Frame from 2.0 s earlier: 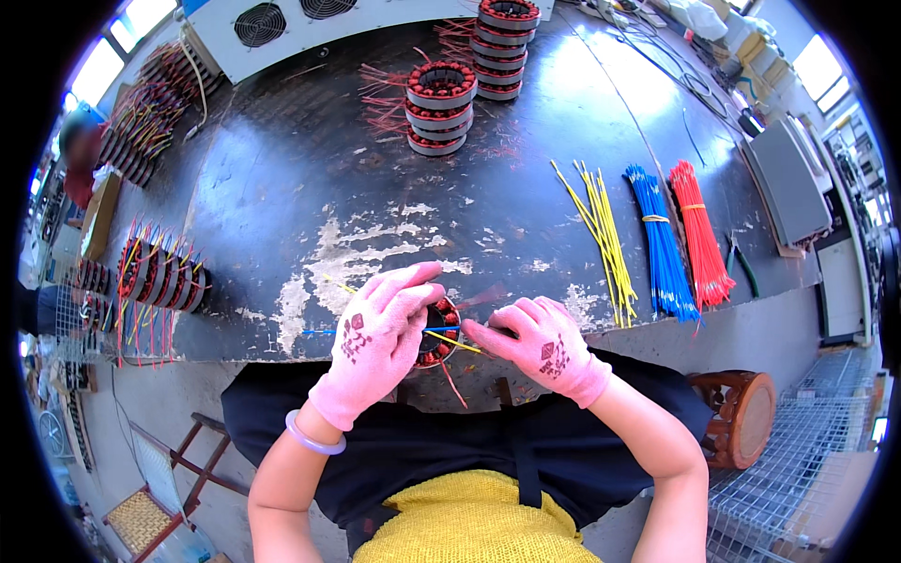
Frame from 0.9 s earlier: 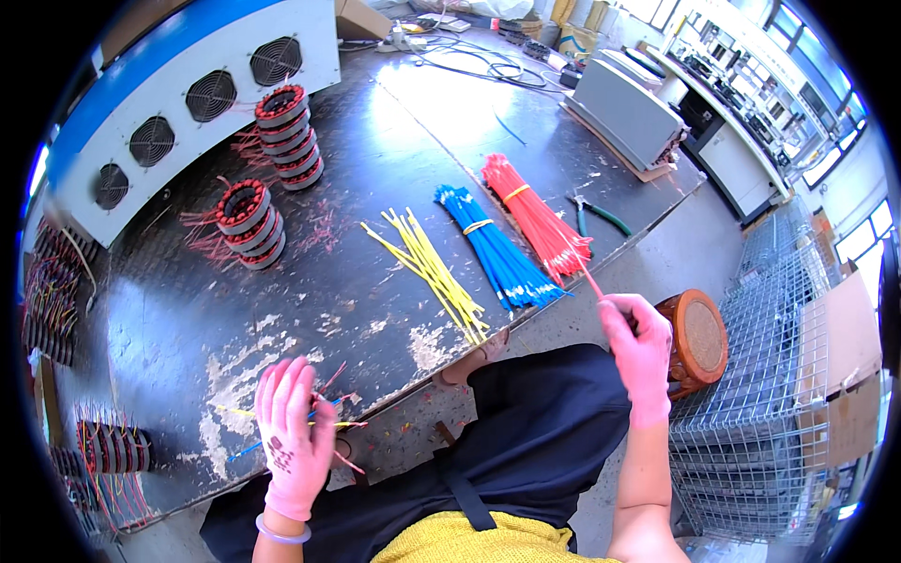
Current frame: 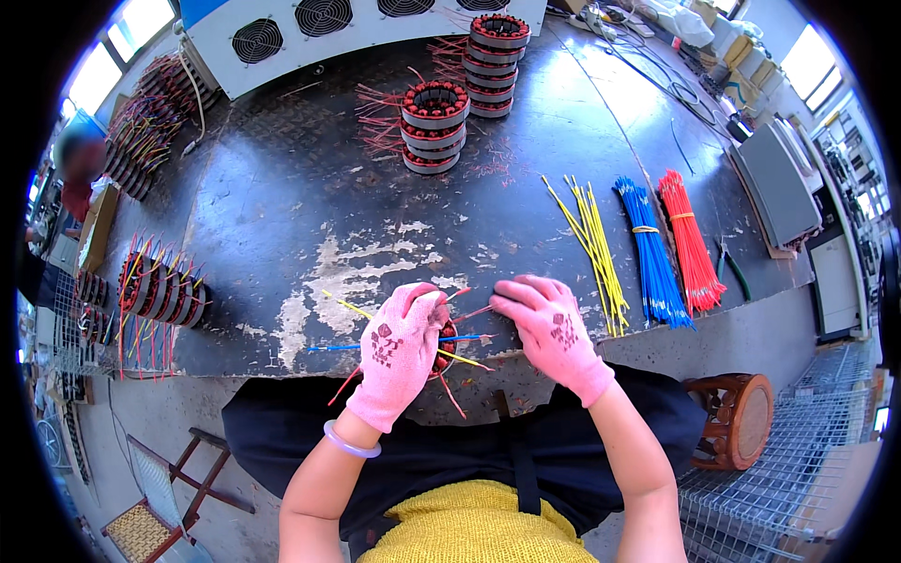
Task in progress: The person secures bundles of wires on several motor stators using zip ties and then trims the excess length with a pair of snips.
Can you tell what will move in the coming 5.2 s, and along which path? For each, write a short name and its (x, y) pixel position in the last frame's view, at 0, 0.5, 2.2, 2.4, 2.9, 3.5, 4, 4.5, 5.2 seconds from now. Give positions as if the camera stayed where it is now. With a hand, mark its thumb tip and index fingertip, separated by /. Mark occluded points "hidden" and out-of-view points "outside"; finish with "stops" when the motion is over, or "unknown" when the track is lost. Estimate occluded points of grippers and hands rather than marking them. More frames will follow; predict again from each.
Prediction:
left hand: (434, 319)/(441, 294) (439, 322)/(443, 296) (473, 343)/(472, 328) (468, 344)/(470, 332) (477, 345)/(475, 333) (468, 345)/(477, 337) (476, 350)/(480, 339) (475, 348)/(479, 338) (471, 356)/(478, 345)
right hand: (520, 318)/(498, 298) (541, 282)/(534, 254) (487, 322)/(482, 318) (496, 331)/(497, 305) (496, 343)/(489, 346) (502, 342)/(511, 312) (502, 348)/(503, 336) (497, 343)/(505, 321) (515, 322)/(516, 342)

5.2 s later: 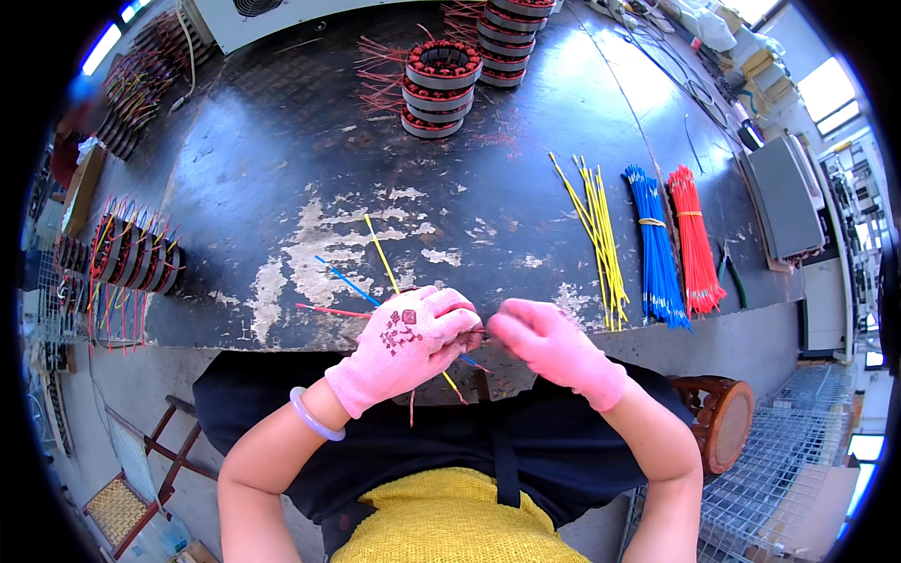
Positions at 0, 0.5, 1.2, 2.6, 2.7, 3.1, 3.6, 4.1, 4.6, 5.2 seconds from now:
red-wound motor stator ring: hidden hidden hidden (389, 320) (393, 316) (383, 311) (386, 289) (388, 291) (389, 290) (381, 287)
red lead wire: (391, 320) (376, 316) (377, 314) (408, 306) (408, 304) (395, 301) (375, 288) (377, 288) (375, 290) (366, 293)
green-handled snips: (728, 267) (728, 267) (728, 267) (728, 267) (729, 273) (672, 291) (524, 330) (498, 322) (492, 316) (496, 324)
left hand: (461, 340)/(470, 330) (444, 328)/(452, 322) (451, 331)/(457, 322) (388, 369)/(416, 283) (389, 368)/(414, 283) (386, 363)/(396, 268) (394, 344)/(408, 245) (392, 341)/(407, 244) (395, 342)/(409, 247) (390, 336)/(391, 239)
right hand: (511, 307)/(509, 328) (482, 324)/(481, 305) (476, 312)/(473, 328) (720, 269)/(744, 271) (710, 273)/(740, 285) (730, 273)/(736, 285) (536, 335)/(495, 346) (510, 334)/(479, 346) (501, 323)/(477, 337) (506, 331)/(478, 348)

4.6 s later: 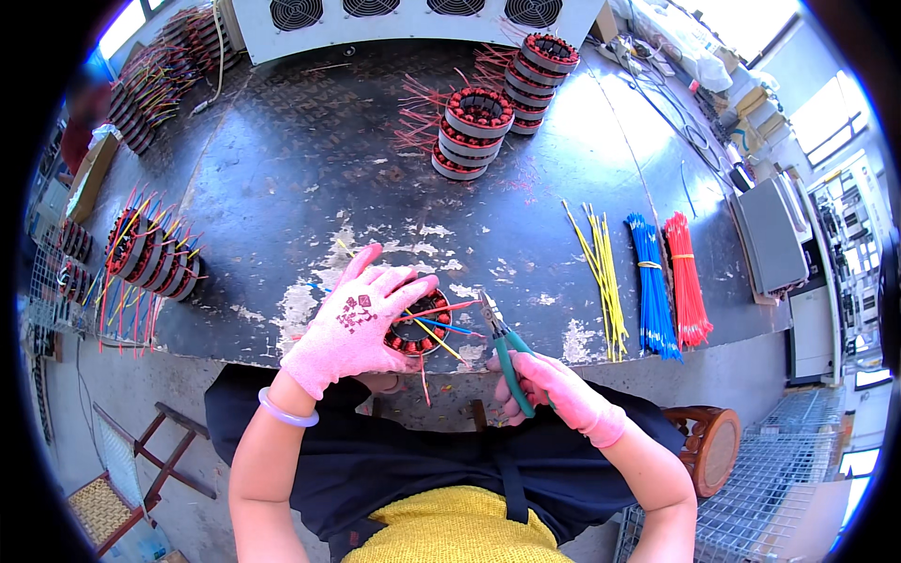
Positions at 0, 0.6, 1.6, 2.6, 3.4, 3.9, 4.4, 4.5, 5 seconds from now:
red-wound motor stator ring: (415, 320) (407, 316) (404, 313) (389, 302) (389, 301) (383, 300) (360, 301) (355, 301) (311, 304)
red lead wire: (401, 318) (393, 320) (388, 327) (385, 329) (388, 329) (382, 325) (346, 328) (341, 329) (295, 329)
green-handled snips: (507, 346) (510, 354) (503, 348) (493, 343) (492, 335) (524, 299) (672, 258) (707, 265) (716, 294)
left hand: (417, 368)/(436, 281) (412, 362)/(420, 272) (417, 356)/(403, 266) (417, 334)/(367, 270) (417, 333)/(366, 268) (413, 332)/(362, 266) (380, 332)/(339, 260) (377, 334)/(334, 260) (335, 339)/(293, 266)
right hand: (517, 352)/(491, 366) (521, 360)/(492, 376) (514, 351)/(484, 374) (504, 337)/(478, 369) (492, 332)/(479, 356) (517, 331)/(527, 316) (657, 284)/(677, 250) (689, 277)/(712, 264) (498, 394)/(474, 342)

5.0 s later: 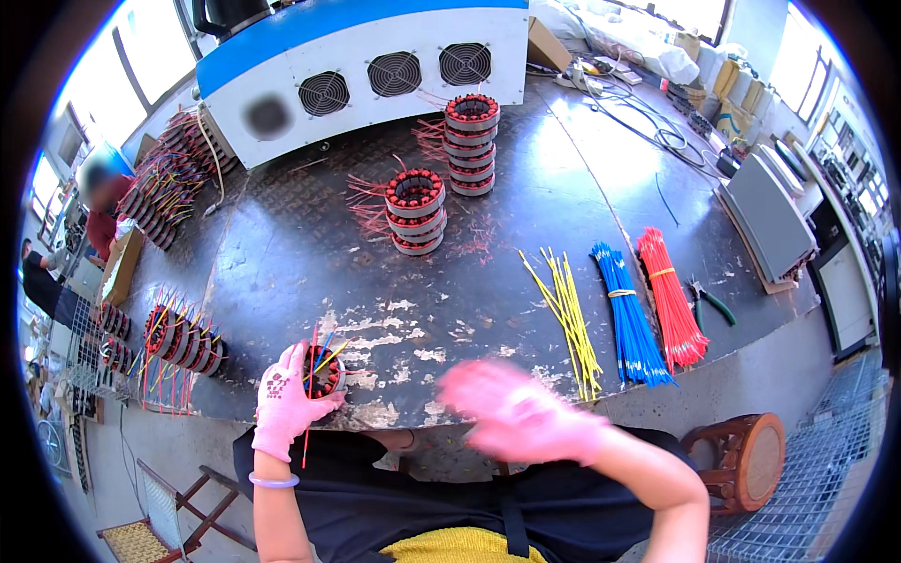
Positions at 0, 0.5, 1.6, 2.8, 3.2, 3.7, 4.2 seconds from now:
red-wound motor stator ring: (318, 373) (324, 375) (160, 312) (157, 313) (153, 320) stops
red lead wire: (310, 394) (317, 418) (148, 317) (149, 324) (145, 325) stops
red-wound motor stator ring: (415, 191) (415, 191) (415, 191) (415, 191) (415, 191) (442, 187) (442, 360)
left hand: (339, 401)/(301, 343) (356, 404)/(313, 343) (175, 334)/(149, 286) (175, 332)/(147, 294) (180, 307)/(148, 277) (398, 358)/(378, 323) (411, 395)/(390, 360)
right hand: (473, 440)/(446, 395) (456, 329)/(436, 289) (452, 373)/(437, 332) (452, 373)/(437, 332) (457, 316)/(442, 278) (459, 203)/(455, 175) (442, 399)/(441, 371)

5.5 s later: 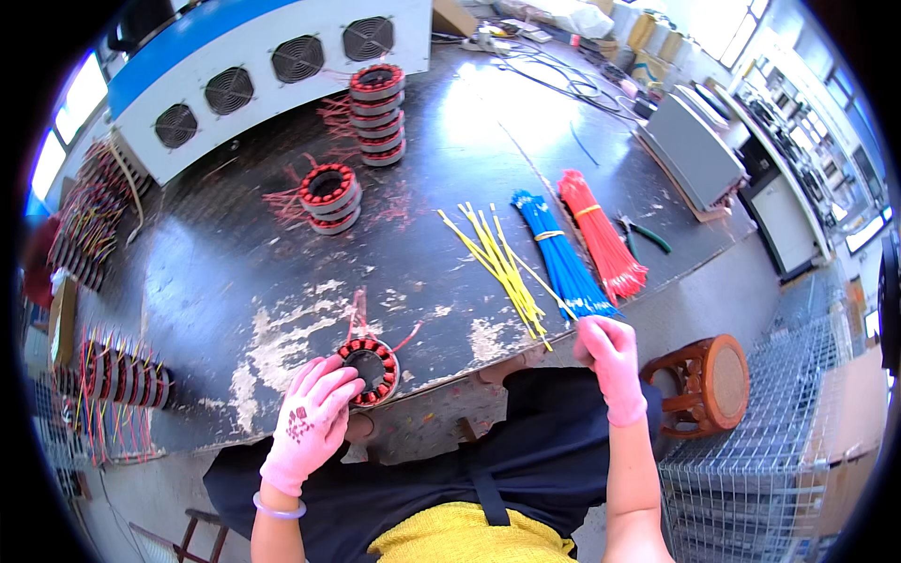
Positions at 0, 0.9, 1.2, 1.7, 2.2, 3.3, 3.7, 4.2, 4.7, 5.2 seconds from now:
red-wound motor stator ring: (365, 372) (364, 390) (349, 384) stops
yellow lead wire: (538, 279) (335, 375) (342, 375) (346, 378) (348, 380) (359, 380) stops
left hand: (346, 406)/(361, 382) (390, 358)/(383, 333) (383, 365)/(390, 337) (386, 360)/(383, 343) (392, 371)/(397, 359) (414, 378)/(414, 365) stops
right hand: (581, 323)/(578, 350) (427, 411)/(423, 397) (421, 365)/(418, 356) (406, 357)/(405, 359) (434, 361)/(424, 350) (436, 375)/(433, 340) (433, 373)/(435, 391) (426, 368)/(438, 355) (432, 374)/(432, 375) (438, 370)/(447, 352)

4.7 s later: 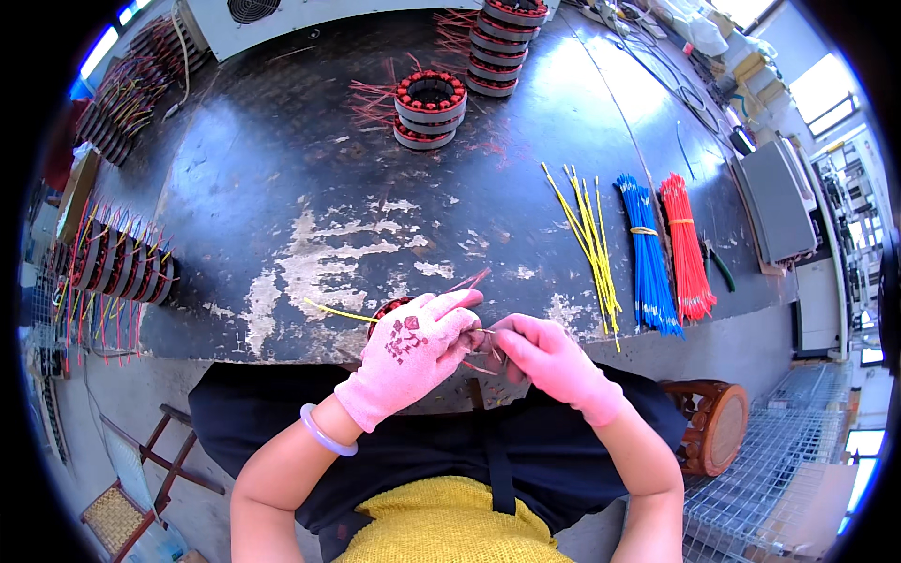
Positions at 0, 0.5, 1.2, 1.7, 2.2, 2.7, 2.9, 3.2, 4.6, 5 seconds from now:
left hand: (467, 338)/(470, 325) (466, 342)/(472, 330) (467, 343)/(473, 327) (454, 340)/(461, 334) (457, 346)/(462, 333) (459, 348)/(460, 341) (463, 345)/(463, 331) (456, 345)/(467, 324) (425, 312)/(426, 283) (431, 314)/(429, 285)
right hand: (491, 339)/(487, 339) (500, 336)/(515, 318) (490, 341)/(491, 337) (506, 356)/(514, 327) (492, 353)/(492, 348) (491, 344)/(496, 333) (491, 349)/(478, 324) (492, 352)/(465, 327) (668, 317)/(675, 321) (675, 310)/(680, 316)

